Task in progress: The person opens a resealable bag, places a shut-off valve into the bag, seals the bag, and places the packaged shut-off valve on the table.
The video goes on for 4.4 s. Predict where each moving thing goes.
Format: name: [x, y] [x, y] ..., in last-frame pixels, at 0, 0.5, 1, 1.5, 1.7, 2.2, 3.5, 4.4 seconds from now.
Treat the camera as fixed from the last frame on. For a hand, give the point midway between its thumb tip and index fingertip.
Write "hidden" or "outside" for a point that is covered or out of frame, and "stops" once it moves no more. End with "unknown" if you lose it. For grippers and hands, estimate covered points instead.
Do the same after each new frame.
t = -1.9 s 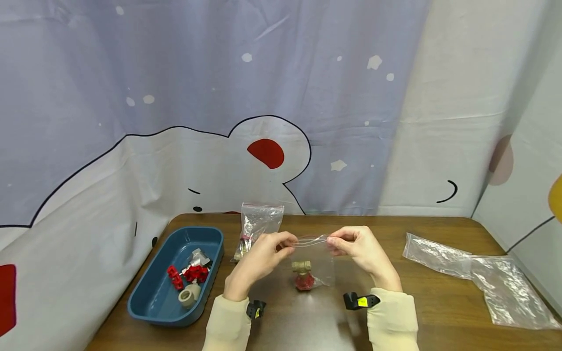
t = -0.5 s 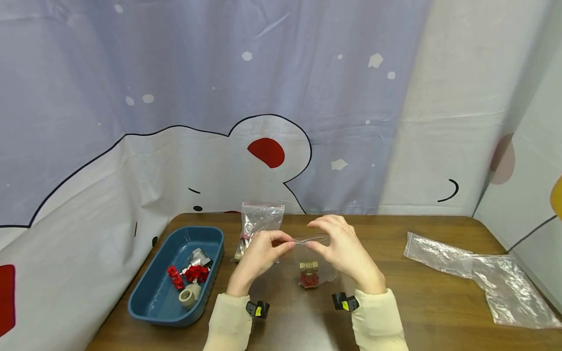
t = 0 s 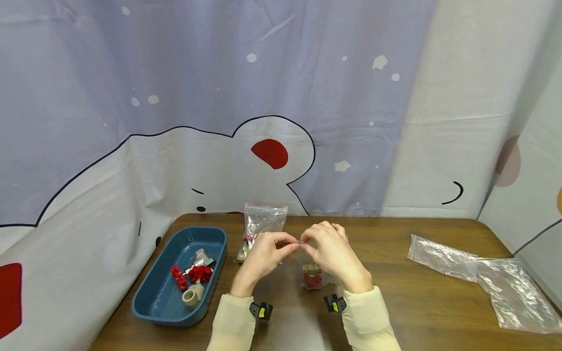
right hand: [300, 245] [300, 248] [301, 248] [305, 249] [306, 249] [310, 248] [317, 250] [323, 249]

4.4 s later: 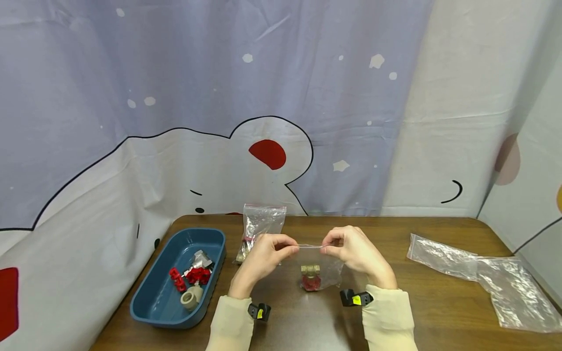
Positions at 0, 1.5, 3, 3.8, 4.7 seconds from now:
right hand: [321, 249] [324, 249] [333, 251] [338, 252] [344, 252]

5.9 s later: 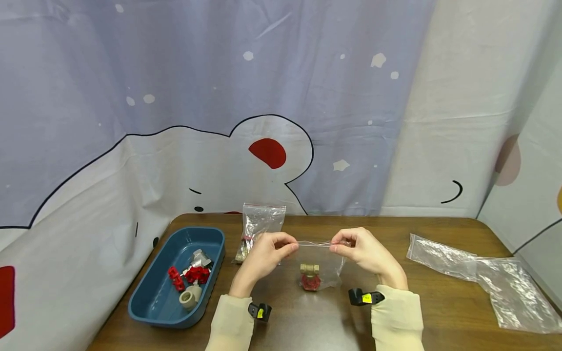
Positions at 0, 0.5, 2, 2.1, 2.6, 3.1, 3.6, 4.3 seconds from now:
clear zip bag containing a brass valve with red handwheel: [317, 266] [316, 266] [317, 265] [318, 265] [314, 251] [309, 238] stops
left hand: [298, 245] [298, 245] [306, 260] [305, 259] [301, 241] [297, 229] stops
right hand: [330, 248] [328, 247] [325, 260] [325, 257] [319, 239] [314, 228] stops

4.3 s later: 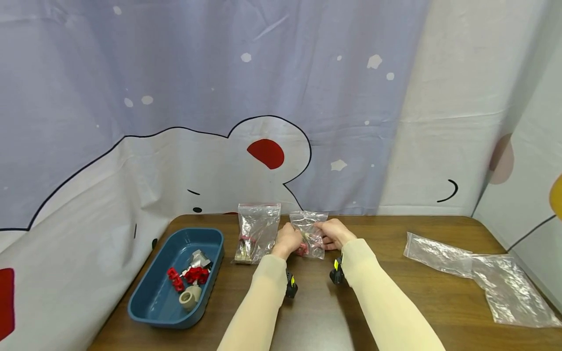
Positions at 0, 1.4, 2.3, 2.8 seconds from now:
left hand: [296, 230] [294, 229] [295, 232] [307, 240]
right hand: [314, 226] [319, 229] [331, 232] [360, 234]

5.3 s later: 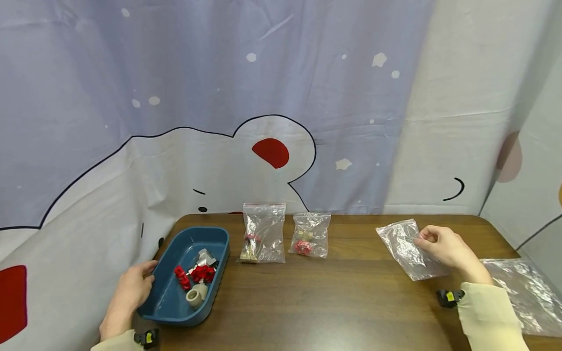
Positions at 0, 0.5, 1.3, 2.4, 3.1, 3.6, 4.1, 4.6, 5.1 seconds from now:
empty clear zip bag: [412, 250] [380, 244] [346, 251] [324, 258] [318, 263] [314, 258] stops
left hand: [157, 266] [158, 266] [161, 265] [203, 243] [296, 243] [300, 246] [303, 246] [291, 244] [296, 249]
right hand: [413, 240] [383, 232] [348, 238] [325, 243] [320, 248] [324, 240] [315, 254] [330, 258] [332, 248]

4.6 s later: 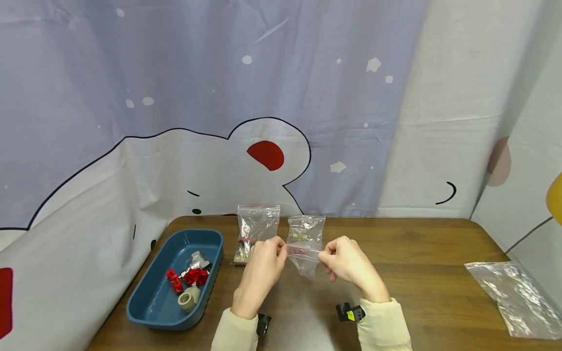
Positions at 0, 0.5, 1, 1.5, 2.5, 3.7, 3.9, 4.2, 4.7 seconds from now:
empty clear zip bag: [305, 260] [306, 260] [313, 270] [311, 270] [319, 269] stops
left hand: [285, 247] [290, 251] [295, 257] [293, 255] [275, 261] [207, 260] [206, 262] [204, 269] [195, 278]
right hand: [324, 260] [326, 251] [318, 250] [319, 254] [323, 250] stops

